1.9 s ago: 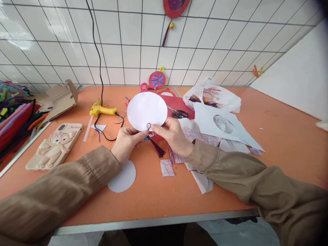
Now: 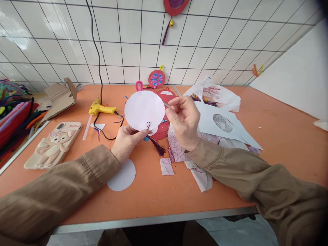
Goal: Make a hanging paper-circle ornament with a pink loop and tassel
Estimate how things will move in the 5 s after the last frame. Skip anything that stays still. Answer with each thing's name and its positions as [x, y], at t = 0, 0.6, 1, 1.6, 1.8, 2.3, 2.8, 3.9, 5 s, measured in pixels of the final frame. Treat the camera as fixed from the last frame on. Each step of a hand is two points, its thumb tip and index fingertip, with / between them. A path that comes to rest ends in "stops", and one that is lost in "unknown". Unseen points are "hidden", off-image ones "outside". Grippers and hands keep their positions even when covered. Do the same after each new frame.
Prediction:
white paper circle with pink loop and tassel: [145, 111] [147, 111] [147, 112] [147, 112] [144, 110] [139, 108] [146, 109] [148, 101] [157, 97]
left hand: [153, 131]/[151, 133] [158, 134]/[153, 133] [157, 132]/[153, 132] [156, 133]/[154, 132] [153, 130]/[149, 134] [150, 127]/[148, 132] [154, 130]/[151, 134] [152, 117]/[141, 126] [161, 113]/[151, 119]
right hand: [164, 110]/[166, 111] [152, 124]/[153, 131] [159, 125]/[152, 131] [156, 119]/[143, 112] [162, 114]/[162, 95] [154, 120]/[153, 114] [147, 128]/[147, 129] [147, 121]/[145, 125] [150, 117]/[150, 123]

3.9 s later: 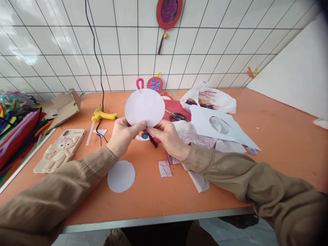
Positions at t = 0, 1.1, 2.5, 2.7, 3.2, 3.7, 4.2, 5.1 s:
white paper circle with pink loop and tassel: [145, 108] [152, 104] [149, 104] [150, 107] [151, 108] [147, 105] [146, 104] [150, 105]
left hand: [148, 123]/[139, 131] [157, 119]/[149, 124] [153, 120]/[146, 124] [155, 122]/[147, 127] [157, 122]/[148, 128] [151, 120]/[144, 126] [149, 119]/[146, 123] [152, 121]/[149, 126]
right hand: [145, 126]/[143, 130] [147, 123]/[148, 128] [152, 115]/[145, 118] [151, 114]/[149, 120] [152, 114]/[153, 119] [151, 118]/[155, 122] [164, 104]/[165, 92] [146, 123]/[151, 122]

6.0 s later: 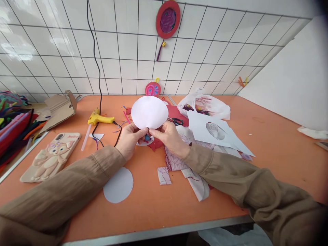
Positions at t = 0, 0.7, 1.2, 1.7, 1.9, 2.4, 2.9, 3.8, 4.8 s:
left hand: [152, 129]/[146, 132] [157, 128]/[150, 132] [155, 129]/[149, 134] [156, 133]/[152, 132] [156, 132]/[152, 132] [156, 133]/[152, 134] [155, 133]/[152, 135] [156, 133]/[152, 134] [153, 132]/[147, 132]
right hand: [147, 129]/[148, 130] [148, 128]/[149, 128] [148, 129]/[148, 127] [149, 128]/[148, 127] [149, 127]/[147, 125] [148, 127]/[147, 124] [148, 128]/[147, 125] [150, 128]/[150, 132] [145, 136]/[144, 128]

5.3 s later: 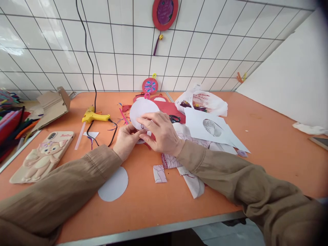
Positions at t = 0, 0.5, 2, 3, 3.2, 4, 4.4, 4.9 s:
white paper circle with pink loop and tassel: [144, 113] [143, 114] [135, 119] [141, 114] [138, 115] [139, 111] [147, 113] [147, 113]
right hand: [141, 132]/[137, 122] [146, 126]/[143, 127] [147, 128]/[145, 132] [148, 126]/[148, 132] [150, 126]/[149, 131] [149, 120]/[146, 115] [144, 127]/[145, 128] [144, 126]/[149, 131]

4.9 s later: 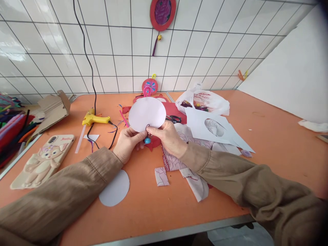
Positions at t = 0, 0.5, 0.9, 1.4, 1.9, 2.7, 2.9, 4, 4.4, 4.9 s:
white paper circle with pink loop and tassel: [147, 115] [146, 116] [146, 115] [147, 116] [146, 115] [147, 116] [147, 115] [138, 112] [140, 113] [141, 113]
left hand: [152, 132]/[149, 137] [153, 132]/[149, 138] [152, 132]/[149, 137] [153, 132]/[149, 138] [152, 131]/[148, 137] [153, 132]/[149, 137] [153, 132]/[150, 137] [143, 128]/[142, 133] [145, 128]/[144, 133] [146, 129]/[145, 133]
right hand: [144, 128]/[149, 133] [144, 128]/[144, 129] [143, 129]/[144, 129] [144, 127]/[144, 128] [143, 130]/[143, 130] [143, 128]/[143, 128] [143, 128]/[143, 130] [150, 125]/[149, 122] [149, 129]/[147, 126] [148, 130]/[145, 126]

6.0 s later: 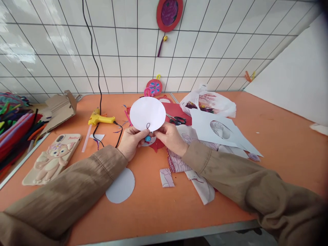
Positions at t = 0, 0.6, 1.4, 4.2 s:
white paper circle with pink loop and tassel: [148, 114] [147, 116] [146, 119] [122, 74]
yellow hot glue gun: [98, 119] [98, 119] [98, 119] [156, 76]
left hand: [152, 130]/[152, 135] [152, 129]/[151, 135] [150, 128]/[149, 137] [130, 94]/[129, 103]
right hand: [153, 132]/[151, 131] [152, 132]/[151, 133] [153, 133]/[150, 135] [146, 77]/[154, 88]

